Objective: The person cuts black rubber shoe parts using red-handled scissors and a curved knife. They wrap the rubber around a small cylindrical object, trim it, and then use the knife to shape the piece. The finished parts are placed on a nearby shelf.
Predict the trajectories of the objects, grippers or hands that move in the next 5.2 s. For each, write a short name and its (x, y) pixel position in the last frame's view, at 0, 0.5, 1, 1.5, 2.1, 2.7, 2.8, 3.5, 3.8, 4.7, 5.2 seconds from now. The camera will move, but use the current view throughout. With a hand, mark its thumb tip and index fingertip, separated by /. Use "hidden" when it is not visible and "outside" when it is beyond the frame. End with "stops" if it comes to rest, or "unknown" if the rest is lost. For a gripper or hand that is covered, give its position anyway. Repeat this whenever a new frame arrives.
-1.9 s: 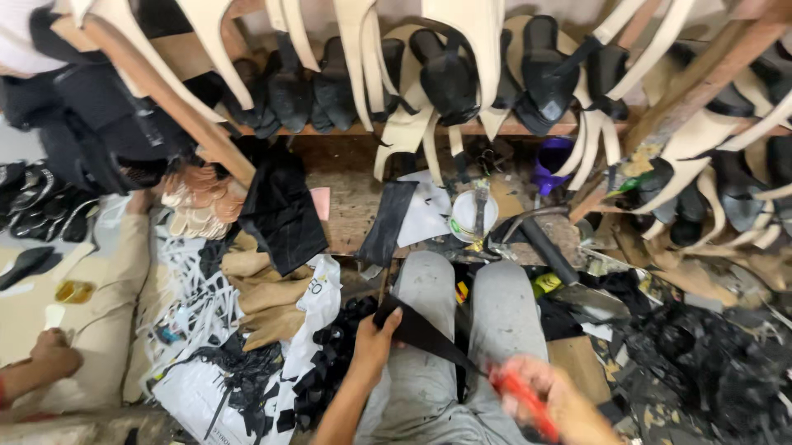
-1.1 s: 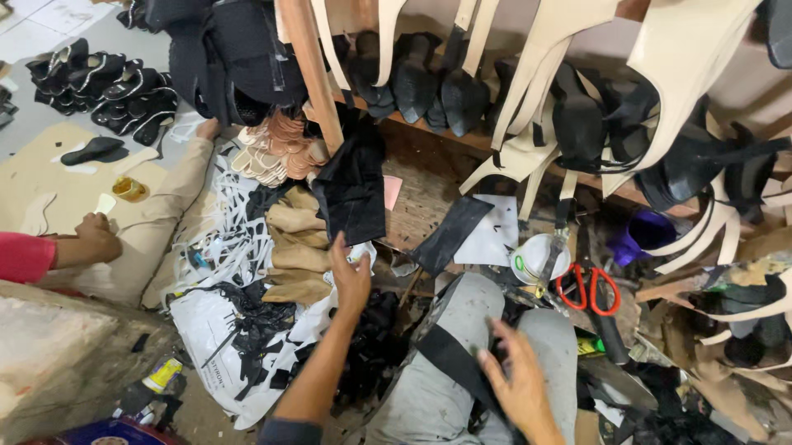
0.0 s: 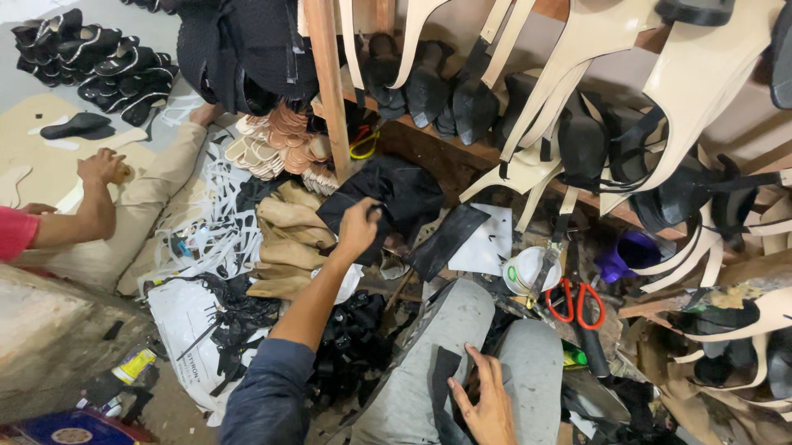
long black strip: (445, 393) (444, 394) (443, 394) (445, 388) (446, 380) (446, 380) (446, 380) (446, 380) (453, 379) (474, 375) (516, 380)
bundle of black fabric pieces: (386, 198) (316, 186) (298, 211) (424, 361) (349, 240) outside outside hidden hidden hidden hidden
left hand: (374, 208)/(373, 201) (280, 180)/(282, 168) (244, 203)/(258, 186) (400, 372)/(418, 299) (325, 255)/(316, 226) outside outside outside outside/(659, 394) (474, 335)/(483, 323) (458, 334)/(473, 320)
right hand: (451, 383)/(469, 345) (450, 383)/(468, 346) (449, 379)/(475, 338) (466, 333)/(462, 306) (481, 356)/(485, 326) (477, 413)/(487, 388) (474, 427)/(485, 398) outside/(471, 407) outside/(465, 416) (473, 427)/(484, 386) (567, 440)/(596, 394)

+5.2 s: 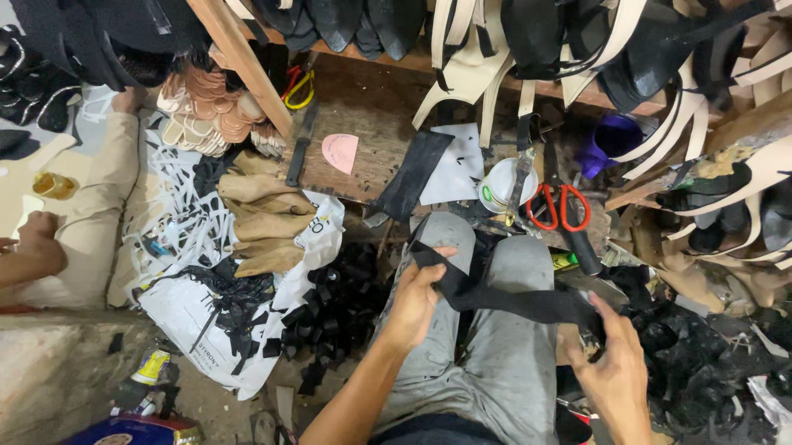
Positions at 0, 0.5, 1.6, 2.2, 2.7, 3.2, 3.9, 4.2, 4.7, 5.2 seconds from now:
long black strip: (507, 300) (485, 303) (471, 293) (471, 291) (469, 292) (448, 313) (502, 331) (488, 325) (602, 339) (493, 346)
left hand: (441, 271)/(454, 252) (465, 286)/(472, 283) (436, 271)/(444, 284) (436, 271)/(443, 285) (433, 271)/(440, 285) (370, 262)/(379, 259) (486, 376)/(504, 299) (459, 406)/(494, 338) (509, 388)/(527, 401) (498, 330)/(511, 322)
right hand: (565, 345)/(589, 295) (481, 307)/(484, 297) (507, 290)/(516, 293) (507, 288)/(513, 292) (502, 289)/(507, 292) (517, 362)/(529, 348) (519, 373)/(517, 348) (541, 356)/(549, 316) (691, 306)/(713, 284) (479, 428)/(492, 415)

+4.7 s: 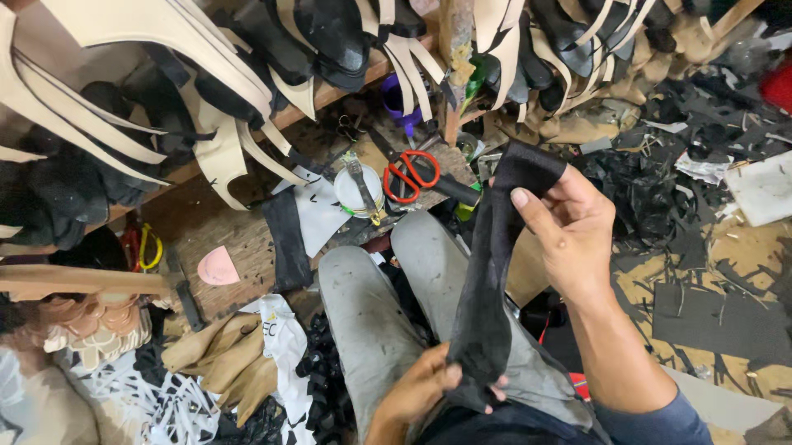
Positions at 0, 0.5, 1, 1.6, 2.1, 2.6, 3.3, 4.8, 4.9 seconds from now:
long black strip: (491, 266) (439, 329) (457, 328) (445, 364) (345, 378) (341, 367) (343, 363) hidden (511, 340)
black rectangular sheet: (553, 331) (553, 331) (553, 331) (553, 331) (568, 344) (551, 344) (536, 290) (459, 285) (467, 271)
left hand: (461, 361)/(491, 353) (430, 314)/(441, 296) (457, 343)/(453, 315) (443, 377)/(435, 348) (323, 380)/(332, 346) (320, 367)/(324, 331) (329, 366)/(330, 340) (342, 273)/(337, 265) (303, 233)/(281, 228)
right hand: (513, 198)/(513, 169) (463, 413)/(469, 391) (491, 322)/(486, 286) (474, 330)/(477, 287) (566, 317)/(564, 282) (548, 326)/(541, 307) (559, 290)/(561, 278) (470, 295)/(466, 270) (480, 284)/(477, 258)

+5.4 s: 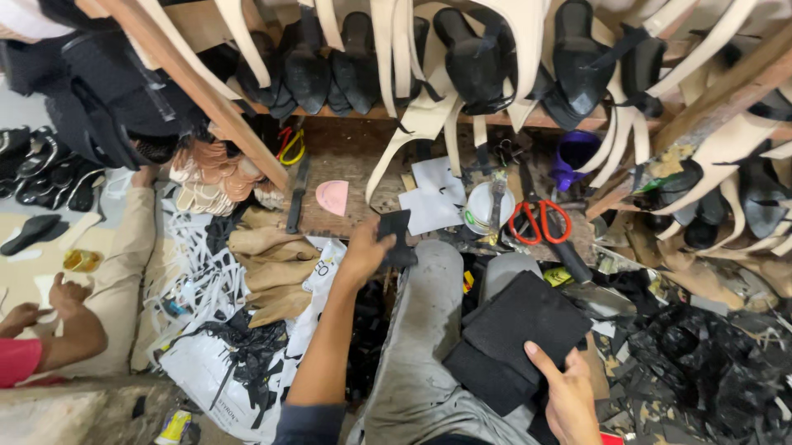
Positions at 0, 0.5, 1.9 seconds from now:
long black strip: (542, 423) (546, 320) hidden
black rectangular sheet: (520, 339) (467, 329) (397, 258)
dark grey curved rubber piece: (395, 239) (391, 326) (368, 260)
left hand: (396, 239)/(392, 221) (392, 325)/(382, 287) (364, 274)/(352, 249)
right hand: (529, 348)/(540, 325) (477, 331)/(485, 306) (498, 314)/(511, 285)

